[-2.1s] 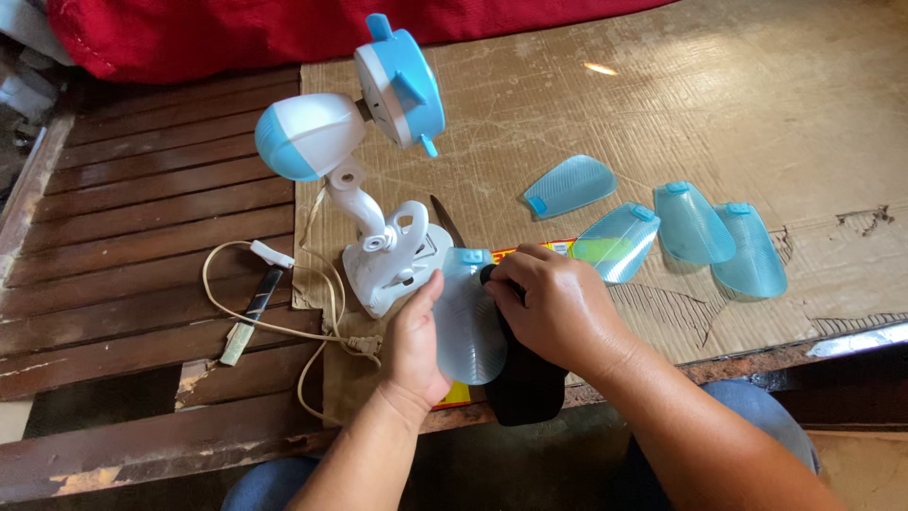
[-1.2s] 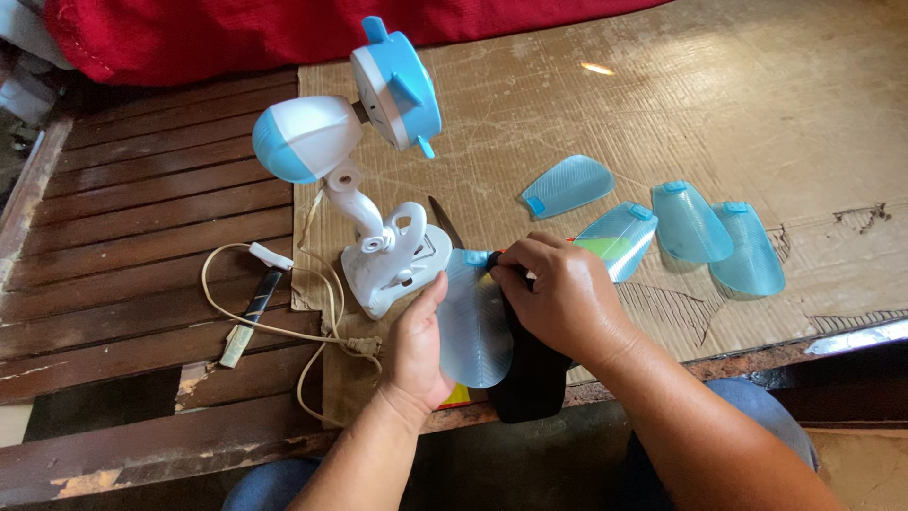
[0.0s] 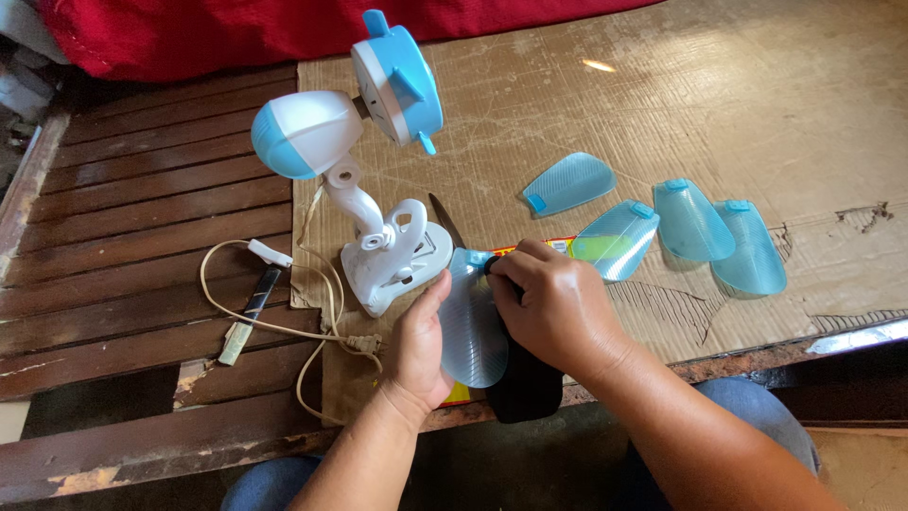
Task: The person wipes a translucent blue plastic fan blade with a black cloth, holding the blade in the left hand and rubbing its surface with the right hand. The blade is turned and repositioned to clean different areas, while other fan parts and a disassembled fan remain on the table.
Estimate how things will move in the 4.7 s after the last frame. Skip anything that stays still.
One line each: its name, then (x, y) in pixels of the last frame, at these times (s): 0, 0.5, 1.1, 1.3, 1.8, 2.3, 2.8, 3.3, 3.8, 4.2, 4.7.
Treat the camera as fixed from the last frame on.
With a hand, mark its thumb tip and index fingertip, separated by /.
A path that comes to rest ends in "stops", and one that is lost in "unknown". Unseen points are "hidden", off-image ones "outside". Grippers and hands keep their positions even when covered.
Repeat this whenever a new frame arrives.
left hand: (441, 273)/(478, 269) (452, 276)/(489, 274) (453, 279)/(489, 277) (451, 278)/(488, 276) (435, 267)/(467, 257) (455, 278)/(492, 274) (449, 273)/(485, 269) (457, 278)/(492, 275) (444, 272)/(481, 267) (446, 274)/(481, 270) (461, 278)/(495, 276)
right hand: (495, 278)/(498, 275) (482, 288)/(483, 276) (479, 293)/(476, 279) (478, 287)/(477, 276) (493, 277)/(494, 260) (488, 282)/(494, 268) (494, 277)/(500, 270) (492, 279)/(498, 270) (503, 271)/(509, 269) (502, 273)/(508, 268) (493, 278)/(499, 269)

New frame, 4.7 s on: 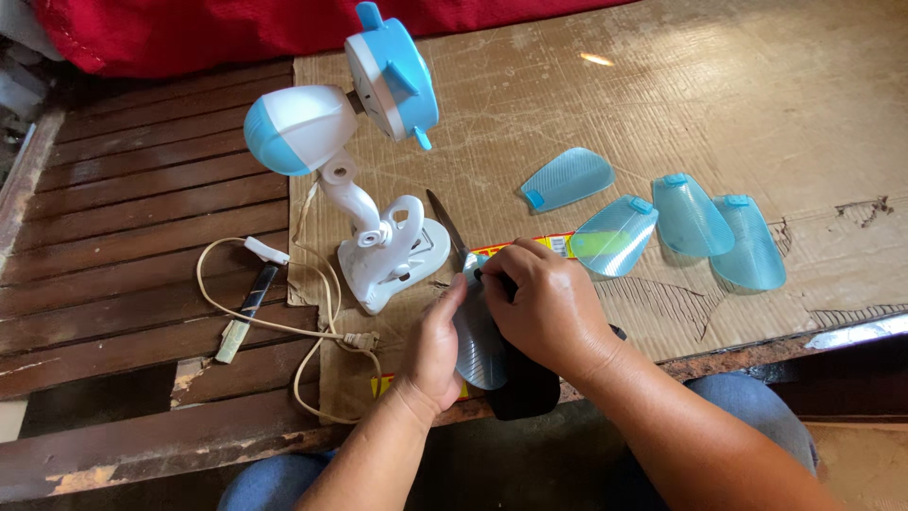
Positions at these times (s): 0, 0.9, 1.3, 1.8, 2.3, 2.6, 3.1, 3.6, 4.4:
translucent blue fan blade: (477, 325) (455, 311) (450, 311) (450, 307) (450, 299) (445, 302) (442, 296) (438, 295) (434, 292)
black cloth: (525, 382) (521, 391) (517, 397) (518, 393) (570, 323) (517, 400) (567, 322) (557, 324) (556, 324)
left hand: (458, 278)/(492, 276) (406, 261)/(459, 254) (404, 258)/(465, 255) (392, 256)/(458, 254) (396, 259)/(468, 264) (382, 257)/(461, 262) (375, 255)/(454, 258) (373, 254)/(446, 253) (398, 252)/(439, 248)
right hand: (490, 278)/(495, 269) (471, 307)/(478, 300) (466, 322)/(470, 312) (473, 313)/(477, 308) (457, 351)/(463, 341) (464, 328)/(470, 320) (453, 347)/(462, 343) (445, 367)/(456, 358) (444, 366)/(455, 357)

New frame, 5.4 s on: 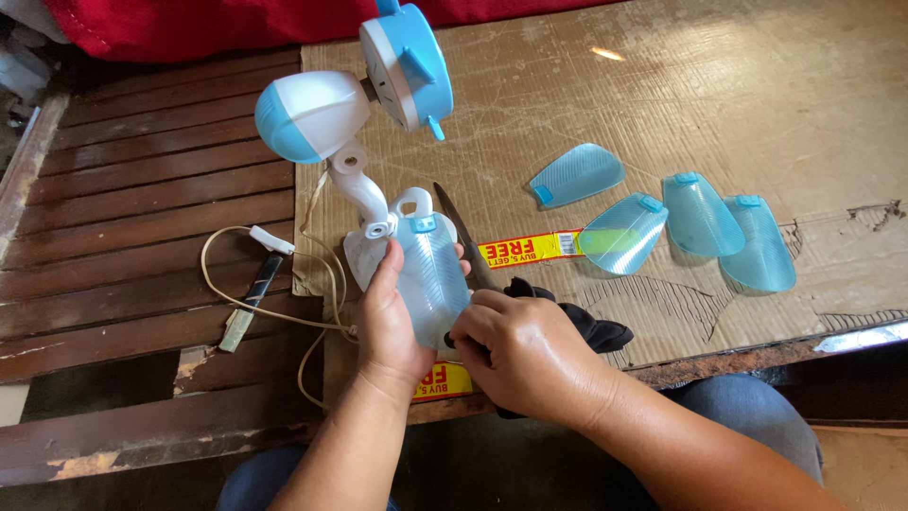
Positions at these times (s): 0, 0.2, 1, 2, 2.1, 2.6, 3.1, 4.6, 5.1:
translucent blue fan blade: (433, 281) (440, 287) (438, 286) (430, 283) (437, 287) (441, 288) (454, 300) stops
black cloth: (575, 319) (522, 398) (572, 319) (522, 394) (522, 394) (523, 392) (522, 395) (525, 386) (526, 377)
left hand: (385, 239)/(436, 230) (396, 241)/(444, 238) (395, 239)/(444, 236) (379, 241)/(434, 232) (388, 240)/(442, 234) (395, 243)/(450, 241) (422, 250)/(456, 246) (430, 256)/(466, 253) (417, 252)/(454, 244)
right hand: (465, 353)/(469, 343) (472, 330)/(478, 320) (458, 353)/(463, 343) (480, 328)/(486, 321) (477, 323)/(484, 316) (482, 323)/(488, 316) (476, 321)/(482, 314) (485, 303)/(491, 297) (493, 290)/(497, 282)

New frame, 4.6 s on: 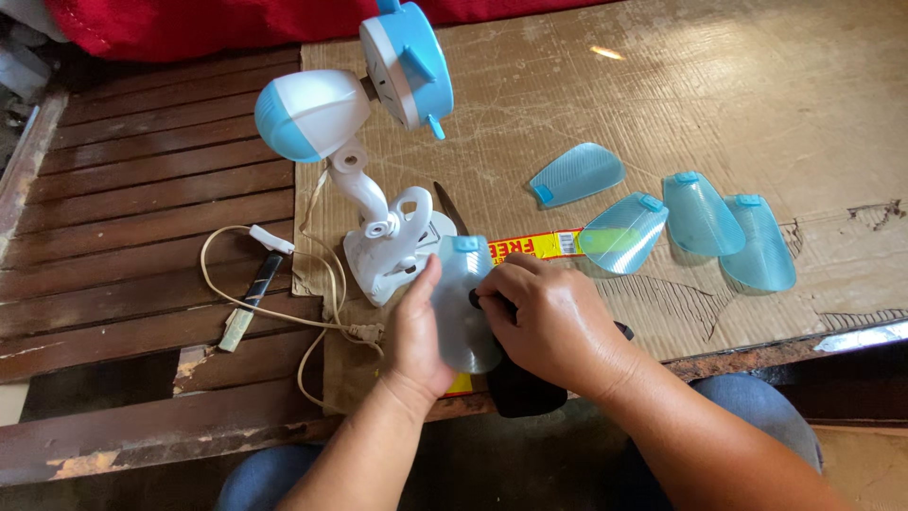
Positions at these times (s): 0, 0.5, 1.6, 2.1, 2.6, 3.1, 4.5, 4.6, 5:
translucent blue fan blade: (461, 305) (458, 299) (474, 312) (476, 314) (484, 317) (482, 317) (466, 319) (472, 317) (485, 321)
black cloth: (525, 385) (526, 376) (530, 376) (534, 370) (542, 359) (539, 363) (531, 393) (533, 389) (538, 371)
left hand: (430, 255)/(466, 252) (416, 252)/(454, 243) (445, 261)/(482, 260) (448, 259)/(491, 259) (454, 264)/(501, 263) (454, 266)/(493, 266) (444, 258)/(489, 267) (445, 259)/(490, 263) (481, 292)/(493, 280)
right hand: (485, 302)/(491, 296) (493, 290)/(497, 282) (496, 284)/(504, 278) (503, 272)/(509, 266) (517, 260)/(523, 254) (510, 262)/(516, 258) (477, 311)/(483, 303) (483, 299)/(491, 293) (502, 272)/(508, 263)

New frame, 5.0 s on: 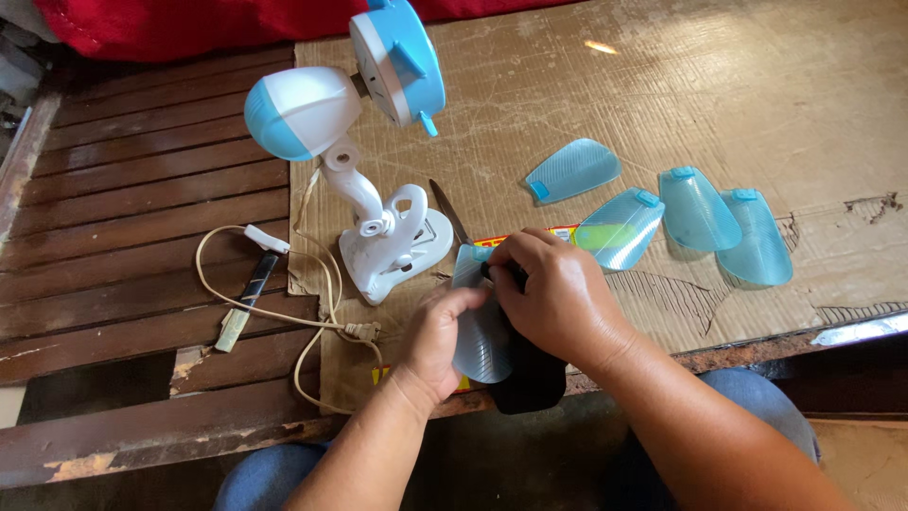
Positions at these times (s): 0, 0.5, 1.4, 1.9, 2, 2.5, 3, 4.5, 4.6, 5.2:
left hand: (477, 290)/(488, 279) (484, 299)/(501, 281) (493, 305)/(509, 291) (494, 305)/(511, 289) (495, 304)/(512, 289) (496, 306)/(513, 289) (498, 306)/(513, 292) (492, 303)/(503, 298) stops
right hand: (497, 270)/(502, 261) (494, 267)/(502, 258) (493, 271)/(501, 262) (501, 262)/(507, 256) (496, 267)/(504, 261) (503, 260)/(508, 252) stops

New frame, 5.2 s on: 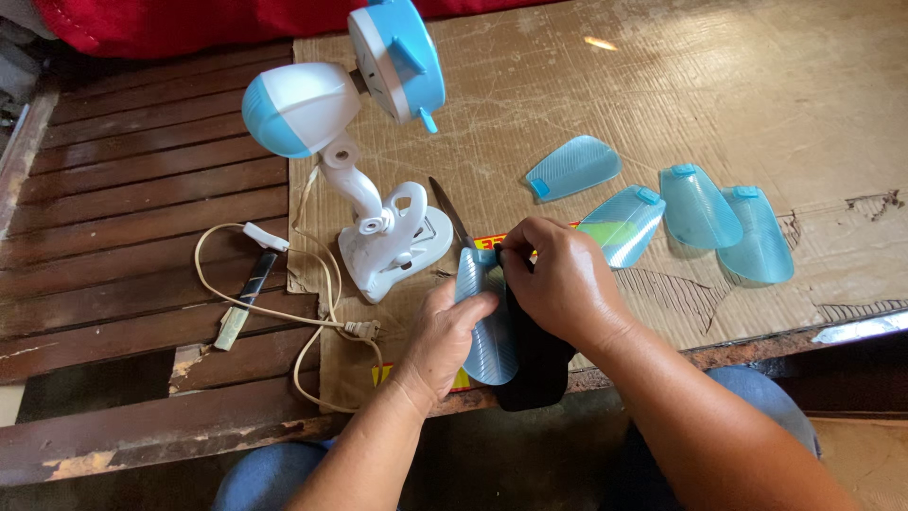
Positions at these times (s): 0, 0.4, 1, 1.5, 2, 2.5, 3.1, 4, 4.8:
black cloth: (539, 356) (540, 357) (534, 367) (532, 375) (534, 366) (532, 375) stops
right hand: (508, 255)/(513, 248) (507, 256)/(512, 247) (499, 268)/(506, 263) (489, 274)/(496, 265) (502, 262)/(508, 255) (488, 277)/(495, 265) stops

